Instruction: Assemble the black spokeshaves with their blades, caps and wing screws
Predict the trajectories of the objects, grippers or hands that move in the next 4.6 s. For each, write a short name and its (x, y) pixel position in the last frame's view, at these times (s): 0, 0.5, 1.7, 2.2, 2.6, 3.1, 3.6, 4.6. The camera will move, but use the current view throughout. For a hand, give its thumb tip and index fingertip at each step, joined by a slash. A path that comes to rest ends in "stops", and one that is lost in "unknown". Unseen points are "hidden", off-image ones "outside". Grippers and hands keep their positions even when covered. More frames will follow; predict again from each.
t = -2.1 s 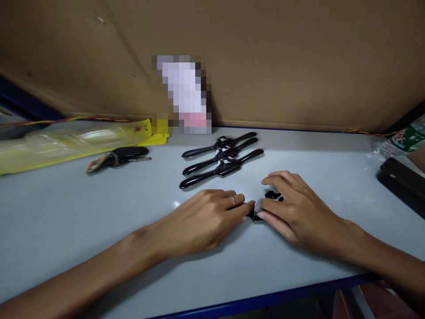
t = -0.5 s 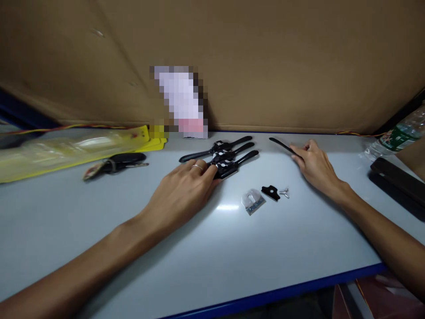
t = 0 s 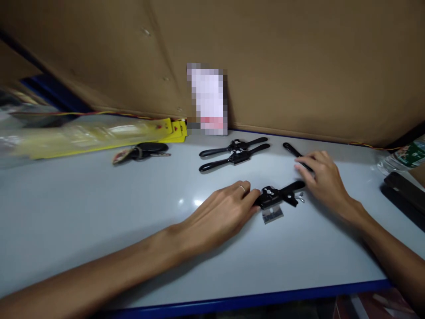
black spokeshave body: (269, 198) (264, 198) (269, 198) (268, 198) (270, 198) (264, 190) (295, 172) (300, 169)
black spokeshave body: (240, 157) (240, 157) (240, 157) (240, 157) (240, 157) (240, 157) (239, 157) (267, 208)
slotted steel blade: (238, 154) (238, 154) (238, 154) (238, 154) (238, 154) (238, 154) (238, 155) (264, 203)
black cap plate: (269, 195) (265, 197) (269, 196) (268, 197) (269, 196) (249, 176) stops
black cap plate: (240, 156) (240, 156) (240, 156) (240, 156) (240, 156) (240, 156) (240, 156) (266, 206)
silver wing screw: (268, 191) (266, 191) (268, 192) (267, 192) (270, 191) (253, 182) (236, 173) (236, 173)
left hand: (253, 203)/(253, 200) (258, 204)/(257, 195) (258, 203)/(259, 193) (259, 204)/(258, 194) (259, 203)/(258, 193) (254, 193)/(249, 200) (229, 161)/(231, 149) (253, 209)/(250, 218)
right hand: (295, 167)/(291, 165) (276, 190)/(263, 196) (284, 192)/(266, 195) (282, 190)/(266, 195) (283, 189)/(270, 194) (268, 196)/(266, 183) (298, 181)/(289, 165) (274, 198)/(270, 199)

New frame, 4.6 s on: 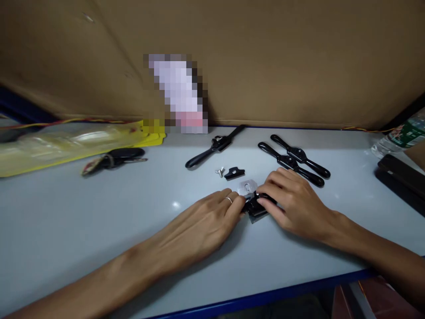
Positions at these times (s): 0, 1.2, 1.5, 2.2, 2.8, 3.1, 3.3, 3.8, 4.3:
black spokeshave body: (256, 205) (255, 207) (255, 208) (255, 208) (252, 201) (254, 204) (257, 205) (254, 209) (247, 194)
black cap plate: (255, 203) (253, 206) (255, 204) (256, 205) (254, 198) (255, 200) (258, 202) (255, 205) (242, 184)
left hand: (237, 208)/(237, 217) (245, 214)/(251, 192) (244, 215)/(251, 193) (245, 214)/(249, 194) (240, 205)/(241, 198) (239, 207)/(242, 195) (242, 212)/(246, 194) (246, 215)/(246, 196) (235, 199)/(238, 164)
right hand: (260, 195)/(257, 196) (272, 199)/(254, 205) (271, 198)/(255, 205) (274, 194)/(255, 194) (285, 178)/(269, 182) (279, 178)/(265, 182) (262, 187)/(264, 188) (263, 200)/(255, 204) (266, 190)/(265, 187)

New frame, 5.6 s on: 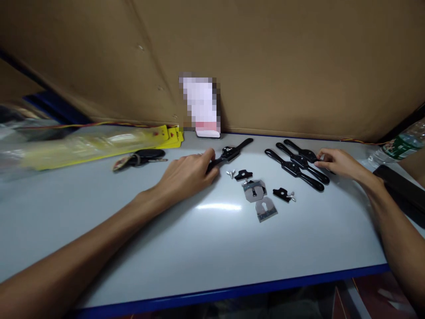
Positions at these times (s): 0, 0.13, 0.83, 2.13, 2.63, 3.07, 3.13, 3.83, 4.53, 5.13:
black spokeshave body: (230, 154) (229, 153) (260, 185) (262, 217) stops
slotted steel blade: (228, 152) (228, 151) (258, 179) (259, 213) stops
black cap plate: (230, 152) (230, 151) (260, 181) (261, 217) (265, 217) (264, 217) (263, 219) (263, 217) stops
silver wing screw: (228, 149) (228, 149) hidden (262, 211) (265, 214) stops
left hand: (217, 165)/(213, 161) (220, 163)/(211, 165) (236, 190)/(222, 194) (255, 226)/(236, 220) stops
right hand: (315, 163)/(317, 162) (317, 160)/(317, 161) (293, 166)/(284, 166) (271, 212)/(261, 210) (284, 198)/(272, 207) (277, 206)/(265, 214) (275, 208)/(263, 216) (275, 208)/(270, 218) (277, 203)/(271, 209) (260, 213)/(264, 213)

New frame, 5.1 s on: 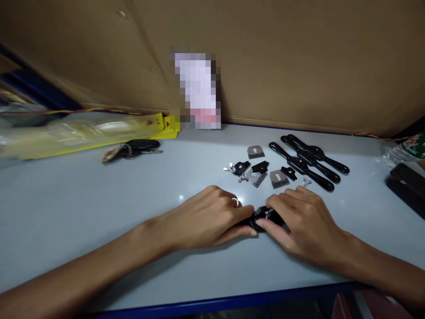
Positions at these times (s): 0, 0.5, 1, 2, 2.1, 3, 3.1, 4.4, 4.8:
black spokeshave body: (297, 165) (297, 165) (297, 165) (297, 165) (297, 165) (297, 165) (297, 165) (303, 157) (307, 161)
black spokeshave body: (267, 219) (265, 222) (265, 216) (207, 151) (209, 151) (226, 150) stops
slotted steel blade: (256, 152) (256, 152) (256, 152) (256, 152) (256, 152) (256, 152) (266, 161) (272, 170) (272, 170)
slotted steel blade: (263, 212) (264, 211) (265, 210) (266, 206) (266, 206) (264, 207) (264, 210) (253, 208) (254, 205)
black cap plate: (267, 215) (263, 218) (266, 208) (277, 195) (277, 195) (270, 197) (270, 201) (277, 207) hidden
silver wing screw: (268, 214) (264, 214) (264, 203) (292, 191) stops
left hand: (258, 229)/(238, 223) (259, 230)/(238, 222) (256, 214)/(228, 227) (207, 144)/(198, 159) (209, 145)/(199, 158) (263, 205)/(265, 164) (263, 206)/(270, 172) (222, 157)/(221, 150) (223, 157)/(225, 150)
right hand: (264, 215)/(269, 215) (268, 213)/(263, 220) (289, 177)/(281, 170) (290, 179)/(285, 179) (307, 168)/(303, 173) (274, 192)/(271, 182) (276, 195)/(266, 189) (303, 162)/(306, 156) (235, 253)/(222, 213)

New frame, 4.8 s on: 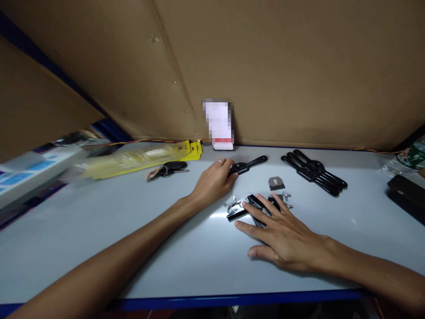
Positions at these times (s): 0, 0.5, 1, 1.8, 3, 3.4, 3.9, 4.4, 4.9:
black spokeshave body: (239, 168) (240, 169) (239, 166) (237, 166) (274, 219) (275, 222) stops
slotted steel blade: (276, 183) (290, 173) (290, 174) hidden hidden hidden hidden hidden hidden
slotted steel blade: (262, 216) (264, 212) (269, 203) (277, 189) (277, 189) (277, 190) (289, 202) (292, 206) (290, 213)
left hand: (235, 173)/(237, 167) (235, 173)/(237, 166) (234, 171)/(235, 166) (239, 171)/(232, 169) (265, 230)/(263, 218) (271, 231)/(259, 226) (270, 232)/(257, 227) stops
right hand: (247, 255)/(235, 221) (262, 209)/(257, 186) (255, 210)/(245, 200) (313, 163)/(308, 168) (279, 208)/(280, 215) (279, 201)/(275, 203) (298, 202)/(283, 195) (298, 212)/(294, 206) (299, 214)/(284, 206)

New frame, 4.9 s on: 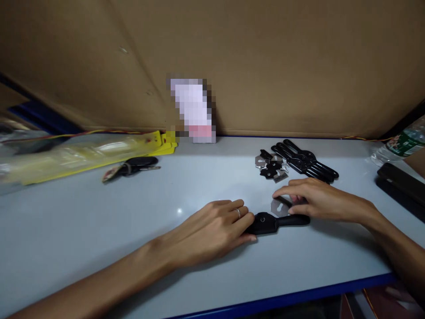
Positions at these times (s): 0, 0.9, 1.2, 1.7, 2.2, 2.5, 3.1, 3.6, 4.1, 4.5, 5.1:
slotted steel blade: (280, 207) (267, 202) (267, 202) (265, 211) (264, 218) stops
silver wing screw: hidden hidden hidden hidden hidden hidden (295, 182) (275, 207) (258, 211) (256, 214) (261, 213)
right hand: (290, 209)/(274, 201) (270, 199)/(271, 203) (270, 198)/(271, 202) (267, 201)/(265, 209) (269, 209)/(259, 216) (299, 164)/(291, 166) (299, 180)/(296, 186) (272, 199)/(274, 207) (261, 207)/(262, 217) (260, 212)/(261, 224) (261, 206)/(267, 216)

